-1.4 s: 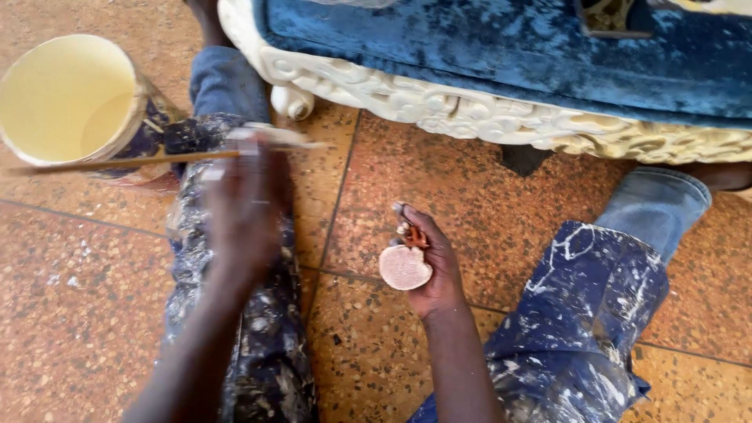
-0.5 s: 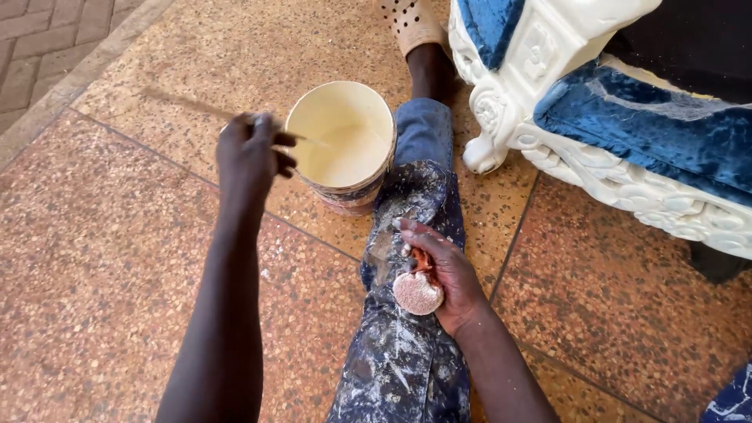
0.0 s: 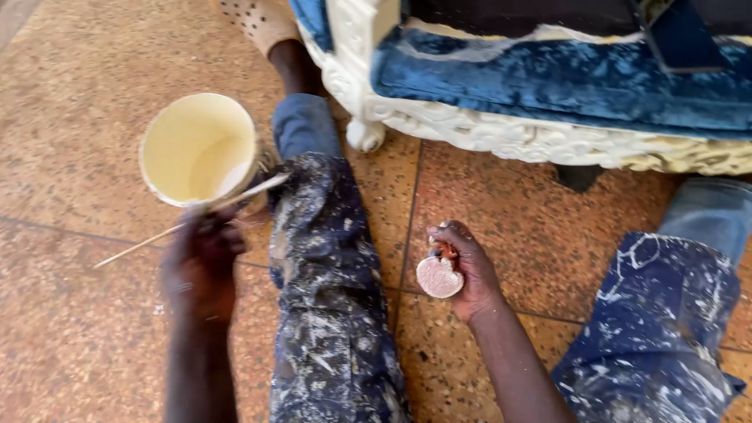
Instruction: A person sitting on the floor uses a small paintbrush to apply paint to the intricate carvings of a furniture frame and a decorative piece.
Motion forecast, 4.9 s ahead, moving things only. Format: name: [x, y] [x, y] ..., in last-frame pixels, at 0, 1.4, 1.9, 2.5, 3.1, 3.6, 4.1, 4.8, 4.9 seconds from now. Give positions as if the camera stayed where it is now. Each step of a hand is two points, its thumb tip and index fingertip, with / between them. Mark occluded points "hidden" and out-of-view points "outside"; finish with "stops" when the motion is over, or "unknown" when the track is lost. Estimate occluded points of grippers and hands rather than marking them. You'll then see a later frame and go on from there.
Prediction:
thin wooden paintbrush: [192, 222] [508, 187] [533, 203] [518, 186] [521, 191] [536, 195] [533, 192] [534, 200] [529, 191]
round pink textured piece with orange scrap: [439, 271] [528, 274] [527, 273] [542, 277] [537, 278] [540, 278] [568, 280] [550, 281] [544, 283]
left hand: [191, 214]/[209, 212] [530, 178]/[525, 157] [518, 197]/[523, 171] [533, 181]/[529, 164] [539, 182]/[539, 169] [537, 192]/[538, 169] [526, 191]/[527, 170] [551, 194]/[549, 183] [551, 180]/[545, 170]
right hand: [435, 232]/[442, 228] [527, 235]/[522, 214] [537, 235]/[527, 216] [551, 236]/[538, 219] [546, 238]/[531, 220] [547, 236]/[532, 219] [584, 241]/[567, 221] [561, 239]/[544, 222] [553, 242]/[538, 224]

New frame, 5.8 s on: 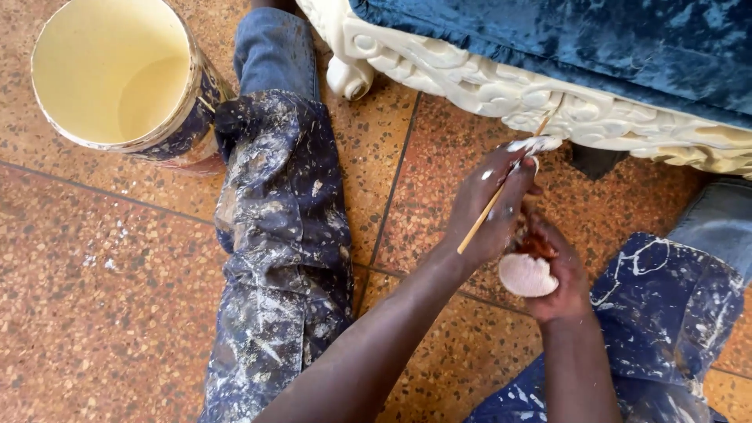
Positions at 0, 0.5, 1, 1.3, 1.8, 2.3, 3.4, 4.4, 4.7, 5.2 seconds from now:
thin wooden paintbrush: [509, 176] [529, 200] [557, 185] [578, 182] [589, 194] [595, 202] [601, 208] [528, 158] [536, 149] [501, 178]
round pink textured piece with orange scrap: [528, 269] [554, 266] [572, 282] [568, 280] [554, 278] [556, 278] [554, 279] [542, 277] stops
left hand: [525, 164]/[536, 145] [548, 194]/[554, 170] [558, 180]/[557, 143] [602, 173]/[584, 146] [627, 186]/[595, 169] [639, 196]/[598, 178] [665, 198]/[627, 176] [585, 142]/[579, 126] [598, 137]/[590, 123] [558, 146]/[564, 123]
right hand: [538, 227]/[524, 206] [571, 220]/[555, 197] [600, 232]/[575, 205] [594, 231]/[572, 204] [574, 225]/[551, 195] [575, 225]/[554, 195] [573, 229]/[552, 202] [561, 229]/[542, 206] stops

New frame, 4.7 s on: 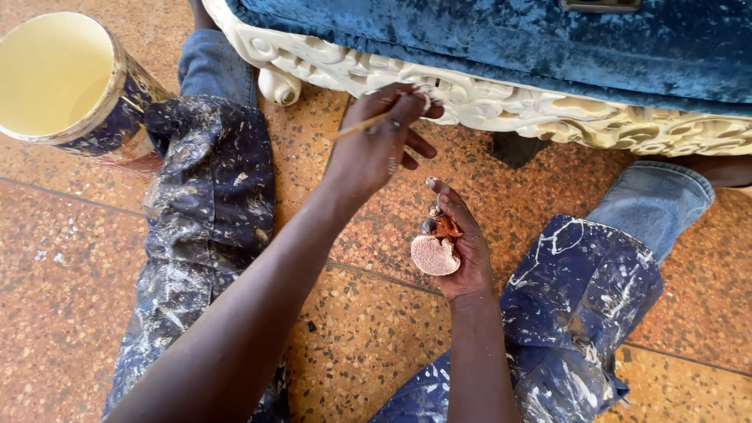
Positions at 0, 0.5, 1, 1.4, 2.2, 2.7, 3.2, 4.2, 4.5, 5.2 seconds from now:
thin wooden paintbrush: [383, 118] [363, 146] [386, 162] [386, 175] [398, 149] [428, 161] [418, 169] [407, 182] [396, 181] [391, 179]
left hand: [422, 102]/[432, 96] [394, 113]/[418, 100] [414, 136]/[427, 126] [410, 149]/[423, 140] [413, 139]/[419, 126] [433, 152]/[431, 141] [431, 166]/[428, 152] [417, 170]/[421, 158] [407, 165]/[413, 154] [404, 165]/[407, 155]

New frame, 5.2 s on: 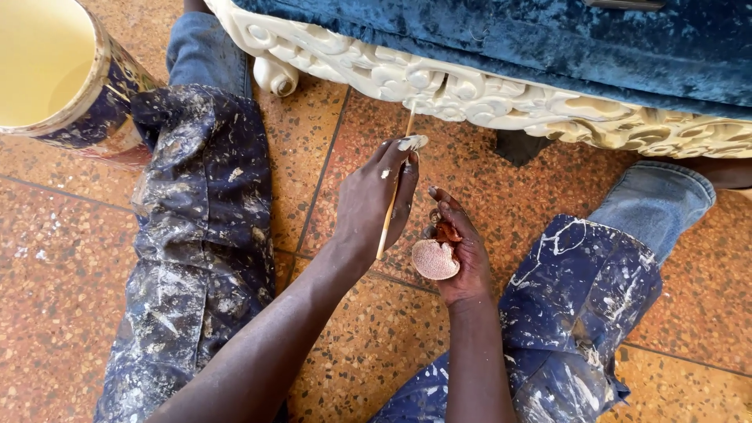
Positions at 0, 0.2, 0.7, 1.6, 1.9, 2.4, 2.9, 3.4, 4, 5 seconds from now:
thin wooden paintbrush: [397, 179] [385, 183] [170, 177] outside outside [192, 108] [246, 105] [248, 115] [295, 130] [276, 125]
round pink textured piece with orange scrap: [437, 254] [439, 256] [387, 260] [195, 245] [204, 242] [315, 231] [327, 238] [327, 239] [331, 243] [332, 237]
left hand: [412, 164]/[415, 153] [394, 167]/[400, 160] [191, 162]/[210, 156] outside outside [203, 92]/[225, 84] [261, 86]/[264, 73] [260, 102]/[259, 79] [280, 126]/[289, 84] [285, 109]/[297, 91]
right hand: [445, 208]/[439, 192] [447, 210]/[440, 195] [384, 208]/[375, 193] [171, 191]/[169, 177] [184, 187]/[183, 175] [305, 181]/[303, 167] [322, 190]/[318, 176] [320, 188]/[319, 178] [325, 196]/[326, 187] [327, 192]/[329, 184]

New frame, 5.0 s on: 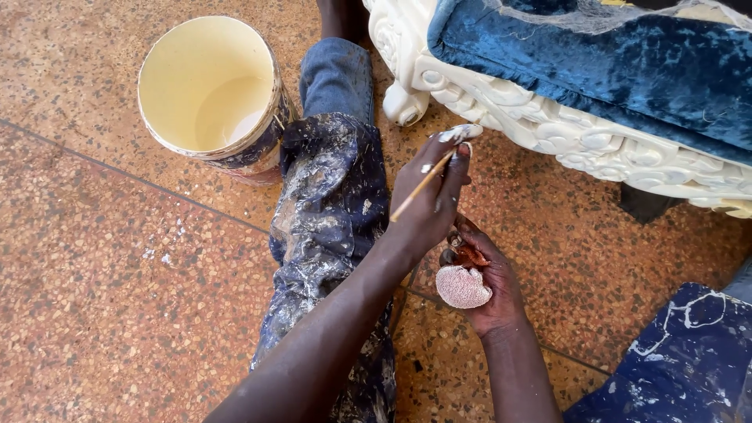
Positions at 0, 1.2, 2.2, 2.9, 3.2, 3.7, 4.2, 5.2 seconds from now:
thin wooden paintbrush: [439, 166] [432, 167] [459, 179] [441, 167] [441, 179] [447, 183] [433, 170] [414, 176]
left hand: [459, 153]/[468, 133] [448, 155]/[458, 133] [465, 165]/[469, 139] [458, 161]/[463, 138] [459, 164]/[462, 142] [461, 169]/[466, 152] [458, 159]/[466, 146] [435, 157]/[443, 135]
right hand: [466, 234]/[459, 222] [461, 236]/[455, 227] [455, 245]/[449, 232] [454, 238]/[450, 227] [456, 240]/[447, 227] [458, 243]/[451, 230] [454, 239]/[448, 227] [455, 243]/[445, 229]

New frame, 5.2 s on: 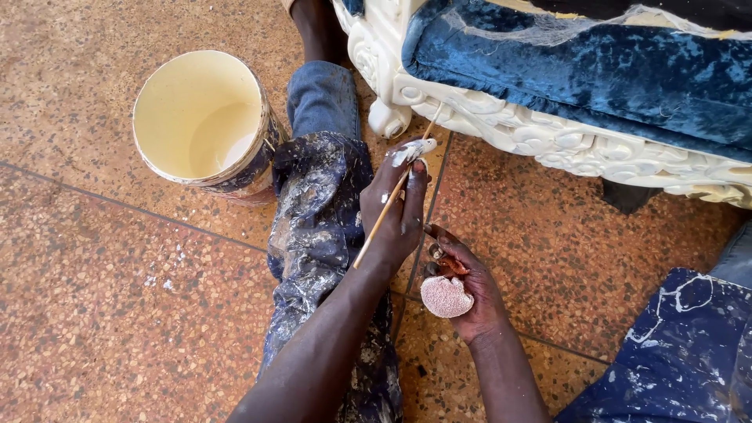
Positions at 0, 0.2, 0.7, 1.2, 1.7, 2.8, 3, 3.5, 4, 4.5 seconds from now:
thin wooden paintbrush: [399, 186] [414, 189] [422, 186] [473, 207] [461, 205] [218, 99] [78, 73] [69, 205] [412, 199] [462, 195]
round pink textured piece with orange scrap: [447, 291] [444, 293] [452, 287] [489, 289] [490, 292] [329, 275] [348, 272] [394, 284] [520, 294] [538, 291]
left hand: [417, 166]/[424, 145] [431, 169]/[437, 147] [440, 166]/[449, 142] [486, 195]/[491, 179] [474, 189]/[477, 177] [234, 121]/[233, 129] [120, 81]/[144, 91] [23, 207]/[49, 200] [410, 190]/[437, 183] [493, 173]/[504, 162]
right hand: [447, 247]/[437, 234] [442, 246]/[435, 234] [452, 242]/[445, 234] [493, 251]/[485, 236] [496, 252]/[486, 235] [320, 219]/[309, 203] [342, 220]/[329, 200] [393, 231]/[377, 211] [531, 242]/[510, 226] [552, 245]/[528, 226]

